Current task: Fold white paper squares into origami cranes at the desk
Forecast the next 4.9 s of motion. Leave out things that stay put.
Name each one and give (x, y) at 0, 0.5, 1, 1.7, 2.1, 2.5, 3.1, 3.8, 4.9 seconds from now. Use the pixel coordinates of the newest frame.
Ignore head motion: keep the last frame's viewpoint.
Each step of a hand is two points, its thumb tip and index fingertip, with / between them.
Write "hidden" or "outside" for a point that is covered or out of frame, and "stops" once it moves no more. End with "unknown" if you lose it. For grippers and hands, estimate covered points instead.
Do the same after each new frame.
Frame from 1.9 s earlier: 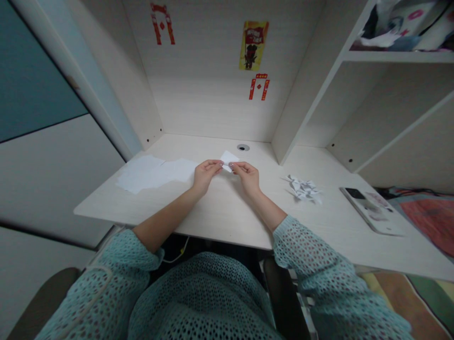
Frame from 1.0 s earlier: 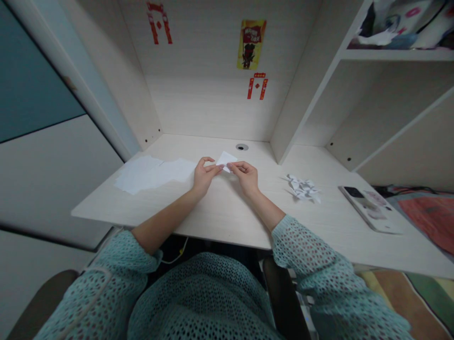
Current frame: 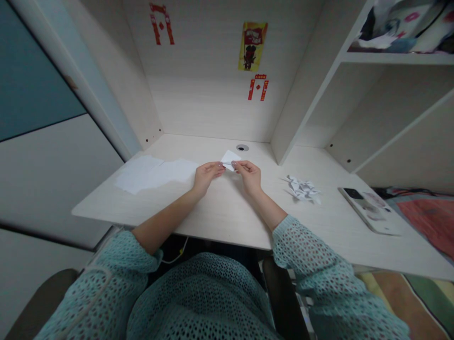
left hand: (221, 164)/(222, 164) (220, 163)/(221, 164) (223, 166)/(224, 168) (225, 167)/(224, 169) (226, 168)/(225, 169) (226, 169)/(226, 169) (227, 169)/(227, 171) stops

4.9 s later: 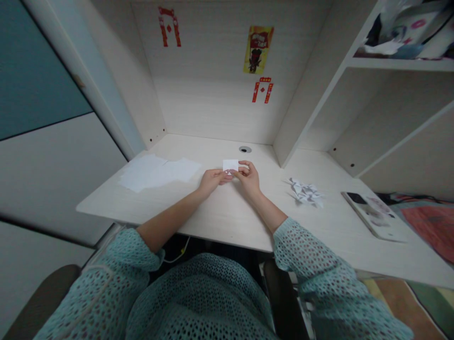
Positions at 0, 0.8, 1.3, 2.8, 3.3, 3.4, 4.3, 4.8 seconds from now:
small folded white paper square: (231, 166) (228, 177) (227, 172) (230, 169) (228, 168) (228, 167) (226, 164) (227, 164)
left hand: (230, 171)/(232, 175) (230, 171)/(228, 174) (226, 165)/(223, 174) (233, 176)/(232, 167) (226, 166)/(227, 167) stops
right hand: (232, 171)/(240, 164) (233, 172)/(235, 162) (228, 172)/(233, 181) (237, 167)/(233, 164) stops

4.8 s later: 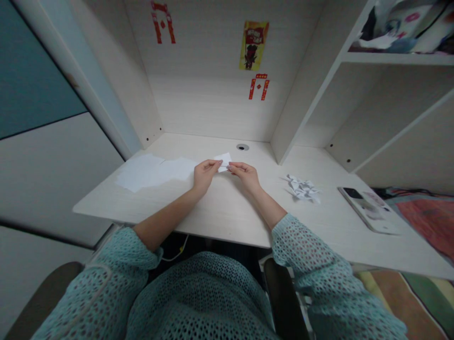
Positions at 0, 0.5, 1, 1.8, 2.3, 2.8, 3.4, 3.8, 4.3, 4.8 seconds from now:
left hand: (222, 163)/(222, 165) (222, 164)/(220, 164) (222, 164)/(220, 164) (223, 164)/(219, 165) (223, 165)/(212, 163) (225, 168)/(213, 162) (224, 168)/(215, 162) (222, 166)/(212, 162) (221, 166)/(213, 161) (221, 166)/(217, 158)

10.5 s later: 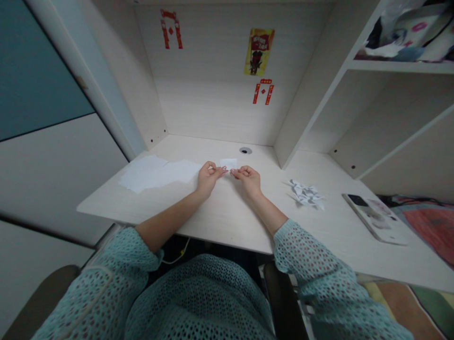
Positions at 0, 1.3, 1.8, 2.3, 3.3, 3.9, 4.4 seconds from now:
small folded white paper square: (228, 165) (229, 171) (226, 168) (228, 172) (225, 176) (227, 174) (230, 168)
left hand: (225, 168)/(216, 169) (230, 173)/(225, 175) (227, 171)/(223, 173) (232, 180)/(229, 164) (226, 169)/(225, 175) (225, 168)/(226, 166) (226, 169)/(228, 164)
right hand: (233, 171)/(241, 173) (229, 176)/(234, 171) (233, 171)/(234, 159) (230, 174)/(231, 165) (229, 174)/(227, 169) (231, 172)/(230, 167) (237, 169)/(232, 162)

